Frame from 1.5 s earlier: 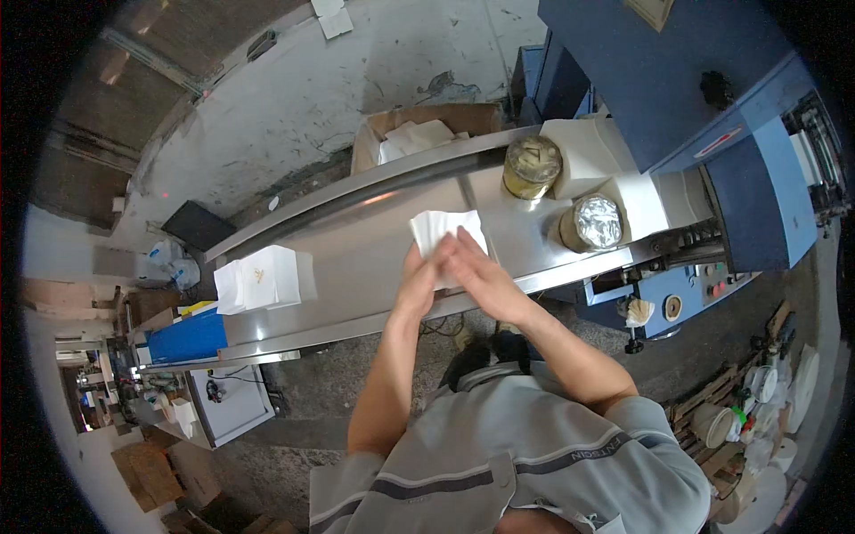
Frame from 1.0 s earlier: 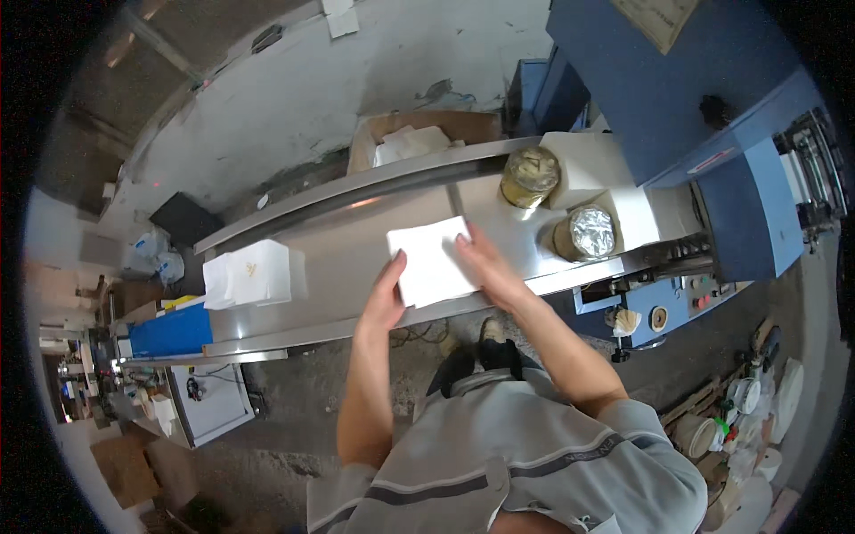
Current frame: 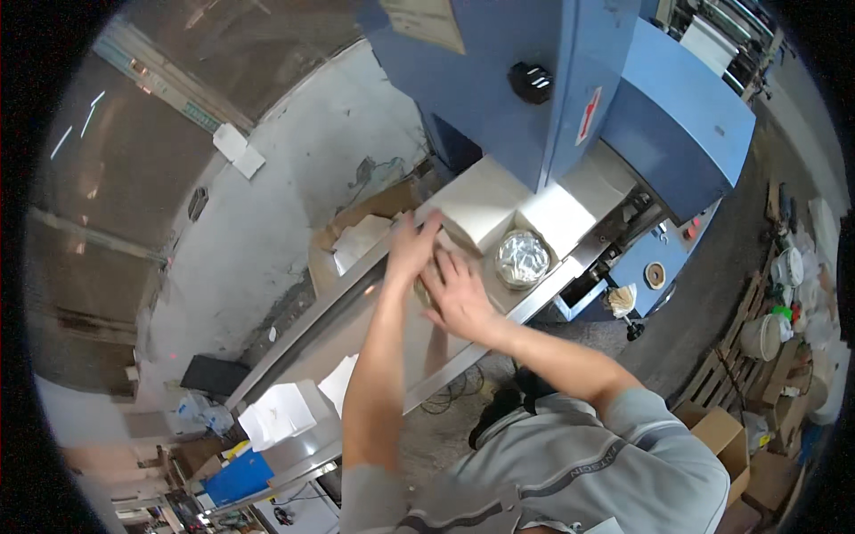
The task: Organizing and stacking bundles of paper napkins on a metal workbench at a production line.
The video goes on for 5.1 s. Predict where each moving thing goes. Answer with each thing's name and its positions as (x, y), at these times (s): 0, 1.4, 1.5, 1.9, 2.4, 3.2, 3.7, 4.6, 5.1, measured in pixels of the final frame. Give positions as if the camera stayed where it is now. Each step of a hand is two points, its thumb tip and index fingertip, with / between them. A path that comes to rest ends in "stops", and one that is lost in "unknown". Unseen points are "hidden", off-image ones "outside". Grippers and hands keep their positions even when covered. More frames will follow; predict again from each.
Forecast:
white napkin stack with gold logo: (474, 207) (378, 308) (393, 319) (410, 313) (407, 312) (392, 316) (376, 305) (362, 292) (417, 324)
white napkin bundle with gold logo: hidden hidden hidden hidden hidden (434, 299) (414, 290) (415, 215) (435, 233)
tape-wrapped cylindrical weight: (436, 278) (477, 206) (464, 223) stops
left hand: (435, 215)/(415, 217) (350, 303)/(347, 281) (372, 311)/(364, 291) (413, 307)/(392, 293) (409, 312)/(398, 298) (405, 317)/(369, 295) (389, 305)/(350, 282) (339, 317)/(333, 288) (393, 323)/(396, 310)
right hand: (432, 310)/(429, 263) (468, 227)/(462, 199) (446, 254)/(444, 229) (442, 281)/(438, 291) (431, 297)/(437, 279) (433, 304)/(443, 273) (425, 289)/(425, 265) (432, 205)/(429, 197) (457, 223)/(451, 215)

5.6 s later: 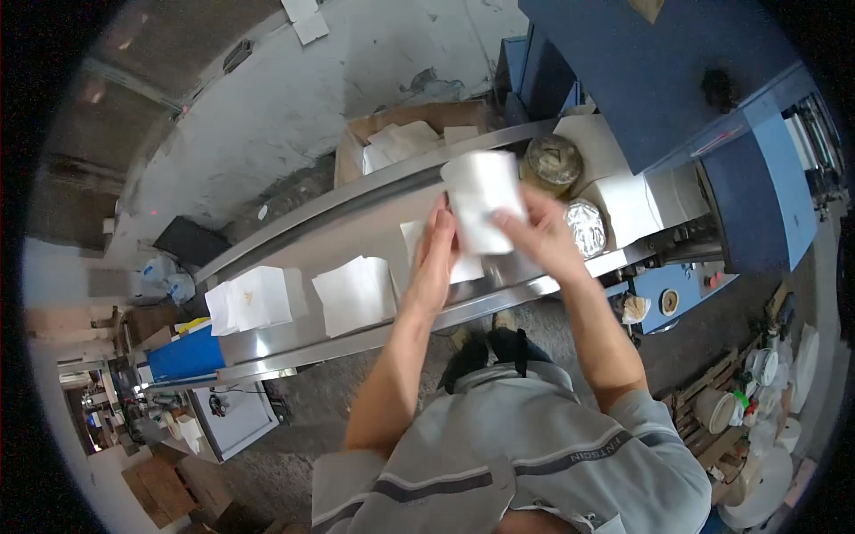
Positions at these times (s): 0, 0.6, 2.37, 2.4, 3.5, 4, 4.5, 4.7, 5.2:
white napkin stack: (355, 295) (355, 295) (355, 295) (355, 295) (344, 304) (267, 328) (266, 326) (272, 323) (289, 316)
white napkin bundle with gold logo: (484, 202) (432, 224) (504, 303) (503, 302) (462, 309) (410, 323) (411, 309) (419, 307) (425, 304)
left hand: (440, 218)/(450, 202) (369, 234)/(435, 198) (487, 297)/(494, 288) (486, 297)/(493, 288) (370, 298)/(354, 295) (325, 302)/(308, 286) (344, 313)/(302, 273) (339, 309)/(302, 270) (312, 280)/(323, 272)
right hand: (496, 225)/(490, 195) (475, 275)/(471, 233) (529, 293)/(525, 278) (527, 294)/(523, 279) (483, 298)/(485, 282) (425, 319)/(434, 304) (425, 302)/(432, 286) (434, 298)/(440, 284) (441, 292)/(443, 280)

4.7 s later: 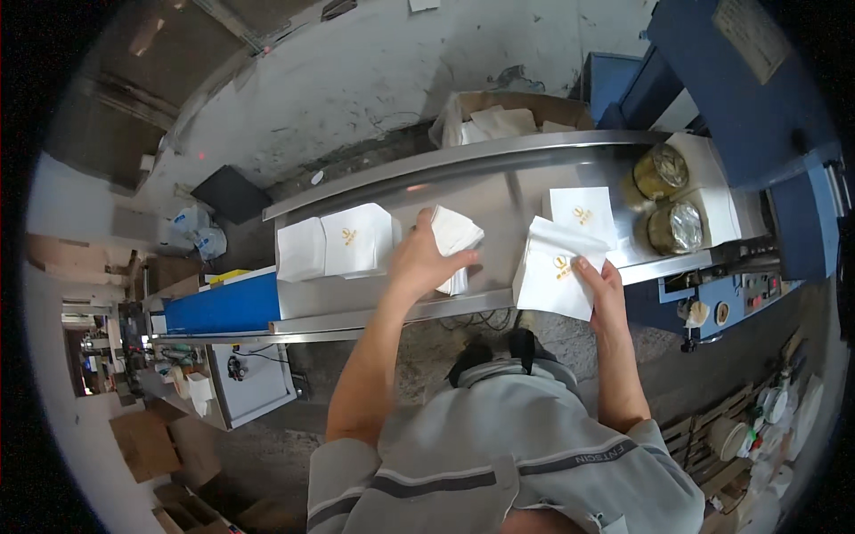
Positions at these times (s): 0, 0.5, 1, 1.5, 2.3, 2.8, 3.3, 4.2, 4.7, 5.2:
white napkin stack: (456, 240) (473, 238) (473, 249) (472, 263) stops
white napkin bundle with gold logo: (560, 268) (566, 266) (552, 254) (493, 231) (485, 176) (481, 187) (487, 165) (485, 176) (476, 168) (468, 194)
left hand: (475, 258)/(431, 212) (446, 223)/(451, 220) (456, 236)/(438, 223) (462, 195)/(468, 190) (472, 185)/(467, 163) (477, 201)/(469, 175) (476, 180)/(470, 159) (470, 201)/(463, 154) (467, 184)/(447, 158) (433, 201)/(444, 211)
right hand: (583, 259)/(579, 250) (592, 255)/(580, 248) (584, 242)/(567, 234) (513, 224)/(510, 203) (504, 196)/(503, 174) (500, 202)/(503, 180) (515, 173)/(515, 152) (498, 197)/(500, 152) (492, 183)/(491, 159) (492, 177)/(492, 164)

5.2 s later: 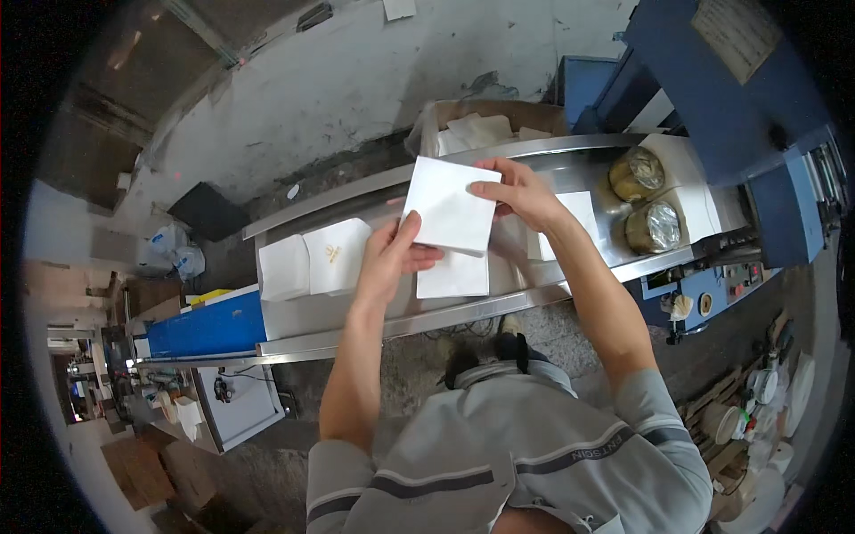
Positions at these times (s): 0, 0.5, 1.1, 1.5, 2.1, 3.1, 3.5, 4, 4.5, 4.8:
white napkin stack: (454, 276) (454, 276) (448, 288) (451, 282) (461, 252) (463, 253) (460, 252) (458, 254) (453, 254) (448, 256)
white napkin bundle with gold logo: (450, 206) (446, 255) (448, 257) (452, 259) (484, 235) (488, 236) (487, 235) stops
left hand: (416, 214)/(426, 224) (428, 273)/(421, 266) (429, 272)/(411, 263) (441, 257)/(433, 268) (472, 266)/(442, 245) (486, 283)/(436, 233) (485, 283)/(434, 232) (479, 294)/(413, 249) (480, 279)/(424, 238) (439, 259)/(414, 239)
right hand: (474, 188)/(473, 174) (462, 234)/(464, 212) (465, 240)/(472, 208) (472, 244)/(486, 208) (494, 237)/(504, 219) (499, 280)/(499, 224) (495, 283)/(497, 221) (502, 285)/(498, 228) (500, 283)/(493, 219) (498, 283)/(491, 218)

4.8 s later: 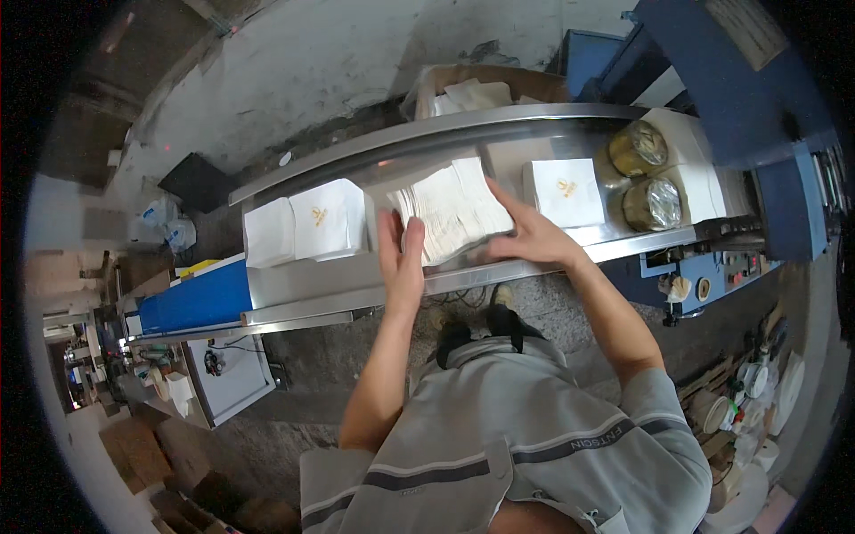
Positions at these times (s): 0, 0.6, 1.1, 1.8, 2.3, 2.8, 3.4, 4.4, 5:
white napkin stack: (441, 214) (443, 214) (442, 206) (448, 198) (453, 185) (457, 182) (457, 179) (450, 178) (455, 198)
left hand: (432, 220)/(406, 200) (419, 201)/(425, 206) (452, 216)/(435, 188) (444, 209)/(423, 189) (461, 209)/(433, 175) (464, 239)/(426, 179) (460, 240)/(416, 174) (474, 224)/(428, 163) (391, 197)/(442, 179)
right hand: (494, 248)/(489, 181) (490, 175)/(467, 195) (491, 199)/(479, 164) (482, 202)/(501, 163) (472, 208)/(480, 169) (489, 225)/(497, 163) (495, 213)/(497, 152) (480, 221)/(486, 152) (485, 221)/(486, 171)

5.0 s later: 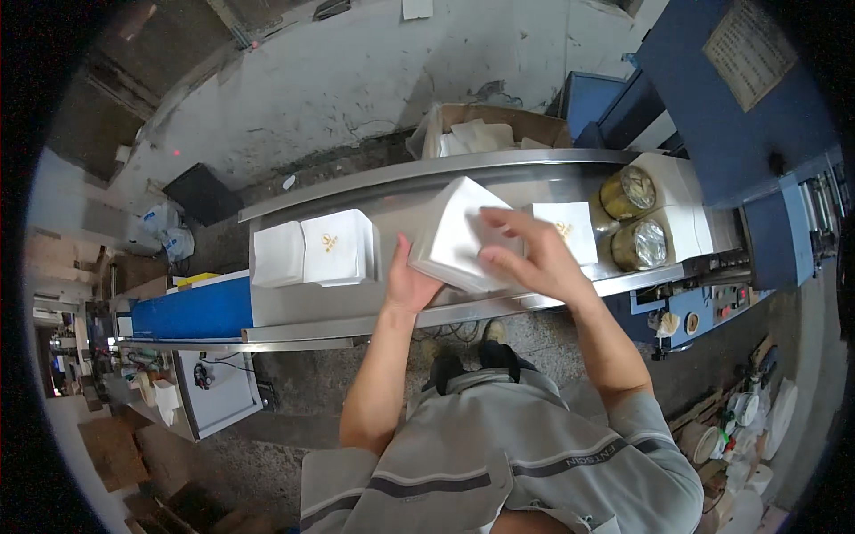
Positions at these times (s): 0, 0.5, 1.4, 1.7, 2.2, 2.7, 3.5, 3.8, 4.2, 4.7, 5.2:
white napkin stack: (461, 236) (491, 284) (472, 265) (477, 258) (476, 249) (454, 240) (450, 232) (467, 241) (453, 244) stops
left hand: (401, 231)/(448, 217) (402, 246)/(473, 249) (442, 252)/(456, 238) (460, 260)/(422, 223) (434, 239)/(446, 230) (445, 228)/(437, 216) (406, 235)/(442, 216) (425, 232)/(455, 225) (448, 244)/(434, 234) (547, 246)/(526, 230) (554, 238)/(539, 243)
right hand: (489, 259)/(492, 213) (510, 277)/(492, 215) (519, 238)/(502, 212) (528, 229)/(496, 227) (517, 234)/(489, 238) (487, 228)/(492, 214) (480, 220)/(498, 188) (495, 219)/(507, 204) (498, 233)/(503, 215) (568, 215)/(592, 195) (568, 232)/(585, 210)

